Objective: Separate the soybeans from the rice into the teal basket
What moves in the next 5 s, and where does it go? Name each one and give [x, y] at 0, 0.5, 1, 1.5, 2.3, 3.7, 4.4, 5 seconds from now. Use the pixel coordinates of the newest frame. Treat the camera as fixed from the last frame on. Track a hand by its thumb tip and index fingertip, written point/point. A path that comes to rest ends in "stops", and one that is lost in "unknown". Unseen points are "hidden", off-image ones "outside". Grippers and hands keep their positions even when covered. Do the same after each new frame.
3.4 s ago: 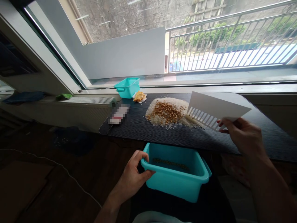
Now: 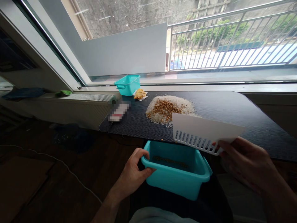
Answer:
white slotted plastic scraper: [204, 133] [184, 132] [206, 120] [206, 118] [205, 115] [213, 112] [205, 111] [203, 115]
right hand: [214, 142]/[214, 143] [196, 139]/[196, 138] [212, 127]/[214, 131] unknown

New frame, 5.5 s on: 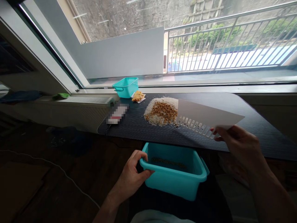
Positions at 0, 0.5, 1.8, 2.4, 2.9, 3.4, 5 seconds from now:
teal plastic basket: [174, 170] [175, 171] [196, 179] [190, 179] [174, 171] [173, 171] [194, 181]
white slotted plastic scraper: [206, 118] [205, 116] [221, 124] [200, 129] [188, 124] [196, 122] [231, 130]
left hand: [152, 167]/[146, 165] [153, 167]/[147, 165] [170, 169]/[160, 167] [165, 168]/[155, 166] [152, 166]/[144, 165] [153, 166]/[145, 165] [171, 162]/[153, 162]
right hand: [212, 126]/[213, 128] [209, 123]/[212, 126] [230, 132]/[231, 135] [209, 135]/[211, 137] [193, 129]/[194, 132] [200, 128]/[204, 132] [241, 142]/[248, 149]

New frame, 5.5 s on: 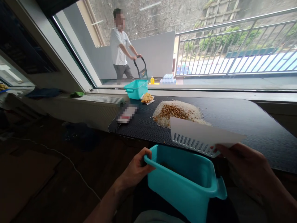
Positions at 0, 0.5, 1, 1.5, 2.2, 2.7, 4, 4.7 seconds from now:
teal plastic basket: [182, 181] [171, 175] [185, 178] [185, 178] [189, 181] [179, 176] [158, 166] [185, 178]
white slotted plastic scraper: [202, 136] [181, 130] [216, 124] [213, 124] [219, 129] [210, 141] [214, 116] [216, 123]
left hand: [163, 162]/[149, 162] [152, 161]/[142, 161] [164, 164]/[152, 164] [164, 164]/[154, 166] [168, 167]/[157, 166] [159, 162]/[149, 164] [140, 160]/[133, 162] [165, 168]/[155, 168]
right hand: [212, 144]/[213, 146] [194, 134]/[196, 137] [223, 133]/[225, 137] [221, 134]/[223, 137] [228, 141]/[236, 147] [225, 148]/[226, 152] [221, 127]/[224, 130] [223, 133]/[225, 138]

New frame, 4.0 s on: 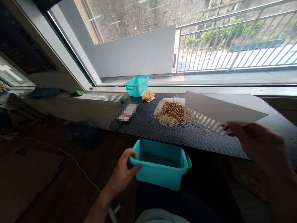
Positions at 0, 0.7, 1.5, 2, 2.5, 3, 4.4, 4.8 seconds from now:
teal plastic basket: [160, 164] [188, 176] [189, 176] [188, 177] [183, 174] [183, 173] [172, 165] [182, 172]
white slotted plastic scraper: [218, 112] [220, 120] [218, 123] [213, 127] [205, 131] [207, 122] [175, 132] [216, 119]
left hand: [142, 158]/[135, 160] [168, 166]/[157, 166] [167, 167]/[156, 165] [165, 167]/[156, 165] [161, 165]/[154, 165] [162, 164]/[153, 164] [152, 161]/[147, 159] [161, 166]/[157, 162]
right hand: [225, 124]/[228, 127] [227, 130]/[230, 135] [226, 132]/[226, 136] [223, 134]/[225, 138] [220, 136]/[220, 138] [217, 126]/[219, 132] [189, 134]/[188, 135] [223, 127]/[223, 132]

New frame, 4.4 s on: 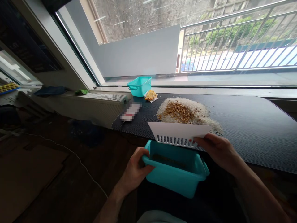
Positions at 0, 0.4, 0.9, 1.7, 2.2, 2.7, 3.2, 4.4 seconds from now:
teal plastic basket: [174, 167] [185, 174] [185, 175] [185, 175] [184, 175] [184, 174] [185, 174] [176, 169]
white slotted plastic scraper: [178, 134] [220, 121] [213, 122] [202, 128] [209, 119] [205, 120] [204, 123] [211, 123]
left hand: [154, 162]/[149, 159] [164, 167]/[159, 163] [163, 166]/[157, 163] [161, 166]/[156, 163] [164, 165]/[156, 164] [162, 166]/[156, 163] [162, 166]/[156, 163] [155, 163]/[150, 160]
right hand: [193, 136]/[192, 137] [228, 130]/[228, 134] [221, 129]/[220, 135] [216, 135]/[213, 138] [216, 124]/[216, 129] [215, 127]/[214, 131] [214, 130]/[213, 133] [220, 132]/[216, 135]

